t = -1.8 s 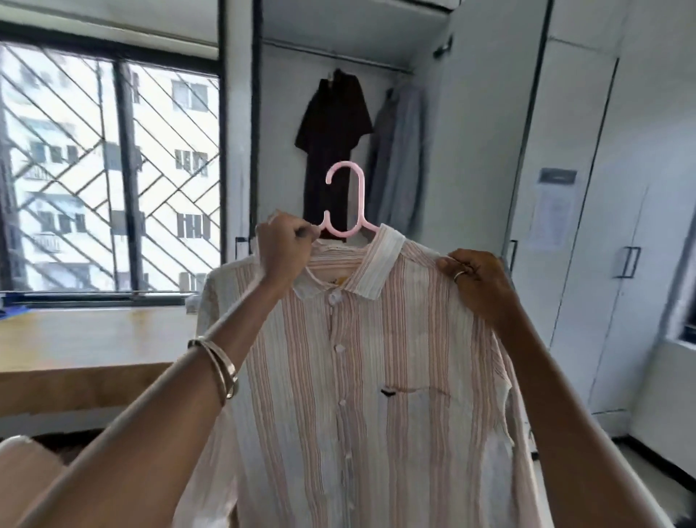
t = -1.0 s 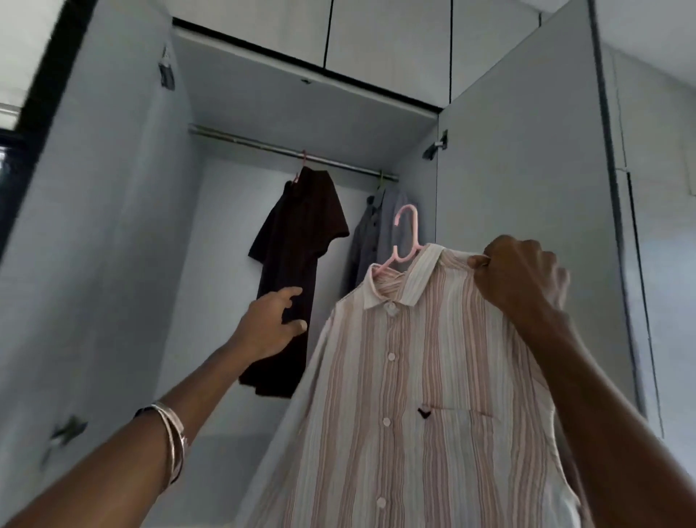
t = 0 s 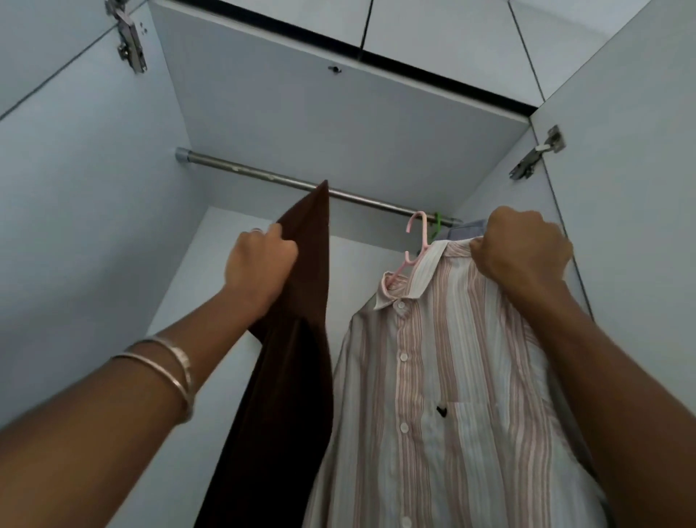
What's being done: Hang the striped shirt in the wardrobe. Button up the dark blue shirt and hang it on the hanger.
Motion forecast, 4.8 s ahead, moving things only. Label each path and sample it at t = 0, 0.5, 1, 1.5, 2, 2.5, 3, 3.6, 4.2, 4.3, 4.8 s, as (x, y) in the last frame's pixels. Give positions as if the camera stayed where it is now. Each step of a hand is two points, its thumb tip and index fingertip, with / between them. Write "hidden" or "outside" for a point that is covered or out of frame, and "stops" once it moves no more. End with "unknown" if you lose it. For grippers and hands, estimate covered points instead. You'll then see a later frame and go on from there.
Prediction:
striped shirt on pink hanger: (440, 403) (401, 348) (403, 327) (418, 348) (429, 403) (481, 428) (481, 428) hidden hidden hidden hidden
dark brown T-shirt on red hanger: (288, 359) (271, 317) (272, 286) (272, 299) (270, 337) (270, 337) (270, 337) hidden hidden hidden hidden
left hand: (265, 257)/(271, 259) (312, 237)/(308, 227) (350, 251)/(350, 246) (356, 275)/(358, 274) (345, 365)/(354, 355) outside unknown
right hand: (494, 234)/(499, 237) (463, 217)/(466, 219) (447, 216)/(447, 215) (430, 226)/(459, 224) (471, 324)/(511, 310) outside/(480, 480) unknown

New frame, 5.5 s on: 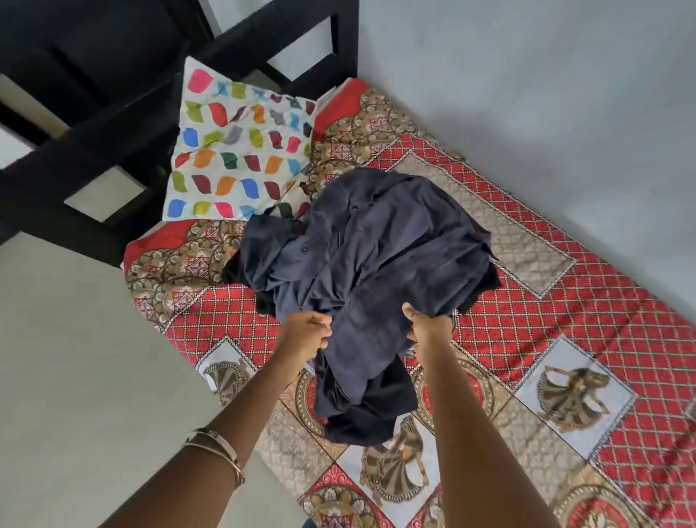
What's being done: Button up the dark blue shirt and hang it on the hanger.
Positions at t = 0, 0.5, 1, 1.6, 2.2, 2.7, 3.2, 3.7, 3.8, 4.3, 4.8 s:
dark blue checked shirt: (370, 267) (377, 255) (372, 280) (396, 314) outside hidden hidden outside outside outside (578, 503)
left hand: (324, 332)/(332, 323) (420, 277)/(402, 269) (440, 396)/(433, 406) (407, 240)/(450, 160) unknown
right hand: (403, 308)/(415, 319) (376, 353)/(378, 354) (406, 265)/(433, 274) (465, 253)/(452, 215) unknown

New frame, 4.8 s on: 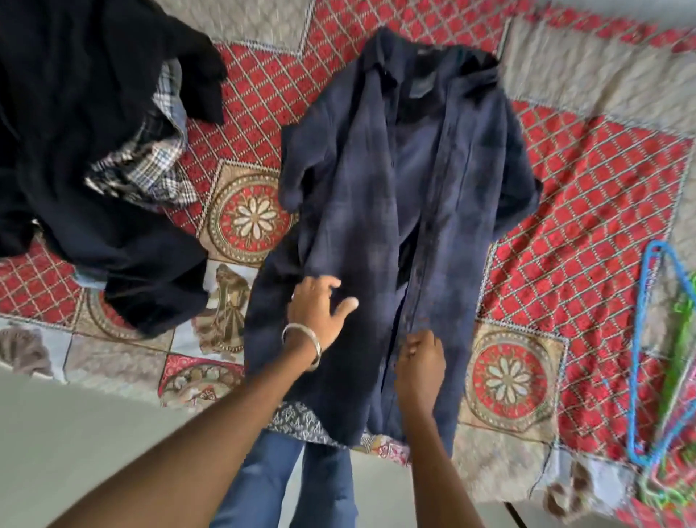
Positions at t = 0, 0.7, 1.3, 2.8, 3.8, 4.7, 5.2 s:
dark blue checked shirt: (391, 240) (387, 254) (374, 243) (366, 246) stops
left hand: (354, 303)/(336, 289) (302, 321)/(287, 331) (276, 311)/(274, 305) (345, 342)/(342, 345) (347, 341)/(347, 332) stops
right hand: (407, 349)/(407, 345) (397, 367)/(406, 371) (380, 371)/(382, 364) (355, 355)/(350, 352) (357, 346)/(352, 347) (359, 348)/(355, 336) (359, 343)/(356, 336)

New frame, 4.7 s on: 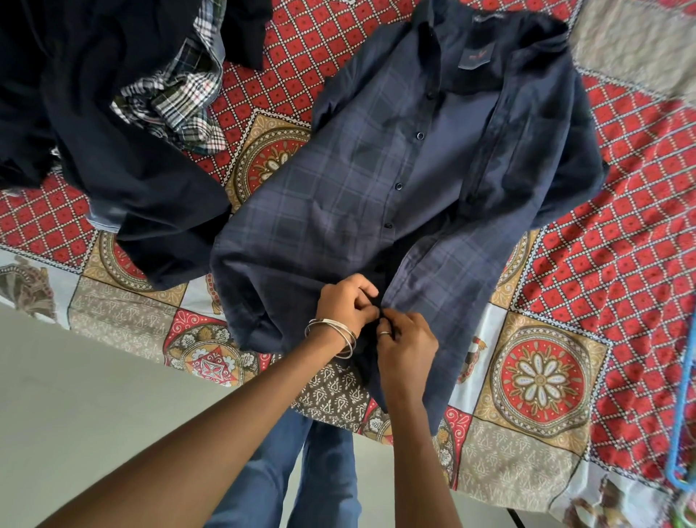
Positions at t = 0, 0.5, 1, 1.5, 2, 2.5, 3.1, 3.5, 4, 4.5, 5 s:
left hand: (373, 313)/(373, 298) (377, 309)/(373, 300) (375, 299)/(379, 284) (374, 299)/(377, 282) (366, 282)/(372, 274) (382, 273)/(375, 267) (391, 273)/(388, 272) (397, 268)/(393, 272) (398, 265)/(394, 270) (393, 267)/(393, 272) (420, 258)/(396, 276)
right hand: (387, 323)/(384, 310) (388, 317)/(384, 309) (381, 316)/(382, 319) (387, 315)/(381, 314) (414, 304)/(417, 295) (402, 277)/(423, 275) (407, 281)/(406, 269) (408, 283)/(407, 268) (408, 284)/(408, 268) (407, 276)/(403, 276) (404, 275)/(406, 275)

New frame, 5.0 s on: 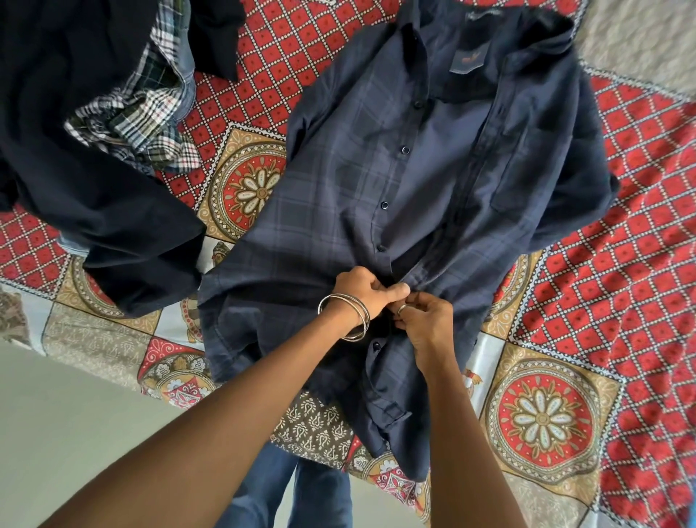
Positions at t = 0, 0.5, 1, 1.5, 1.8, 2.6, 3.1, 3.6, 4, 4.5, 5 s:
dark blue checked shirt: (395, 224) (396, 226) (396, 226) (402, 229) (398, 233) (386, 241) (377, 279) (368, 277) (372, 274) (375, 270) (375, 267)
left hand: (405, 285)/(380, 304) (375, 285)/(373, 301) (380, 283)/(359, 284) (273, 342)/(286, 296) (316, 374)/(323, 323) (198, 315)/(228, 274) (257, 422)/(269, 387) (318, 299)/(325, 304) (339, 293)/(337, 293) (350, 295)/(348, 299) (359, 283)/(344, 301)
right hand: (390, 302)/(392, 302) (392, 302)/(387, 303) (420, 313)/(412, 302) (413, 462)/(440, 428) (375, 447)/(421, 399) (464, 450)/(471, 416) (434, 459)/(436, 435) (339, 312)/(356, 307) (363, 315)/(366, 315) (360, 304)/(353, 304) (352, 301)/(355, 300)

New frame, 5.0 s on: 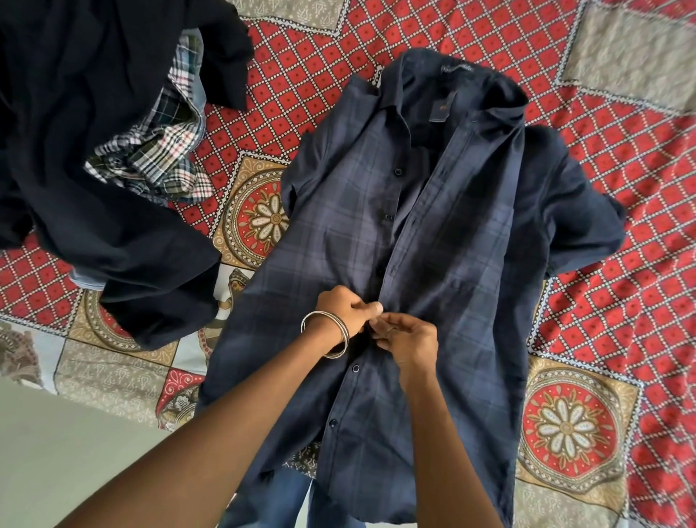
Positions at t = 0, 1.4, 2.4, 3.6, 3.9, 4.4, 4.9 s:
left hand: (378, 302)/(364, 321) (366, 265)/(379, 255) (382, 259)/(374, 270) (382, 262)/(377, 270) (383, 260)/(384, 263) (372, 218)/(390, 211) (394, 222)/(393, 219)
right hand: (372, 321)/(374, 320) (375, 282)/(397, 266) (391, 282)/(391, 272) (390, 277)/(386, 276) (399, 282)/(391, 280) (408, 228)/(416, 231) (418, 224)/(421, 226)

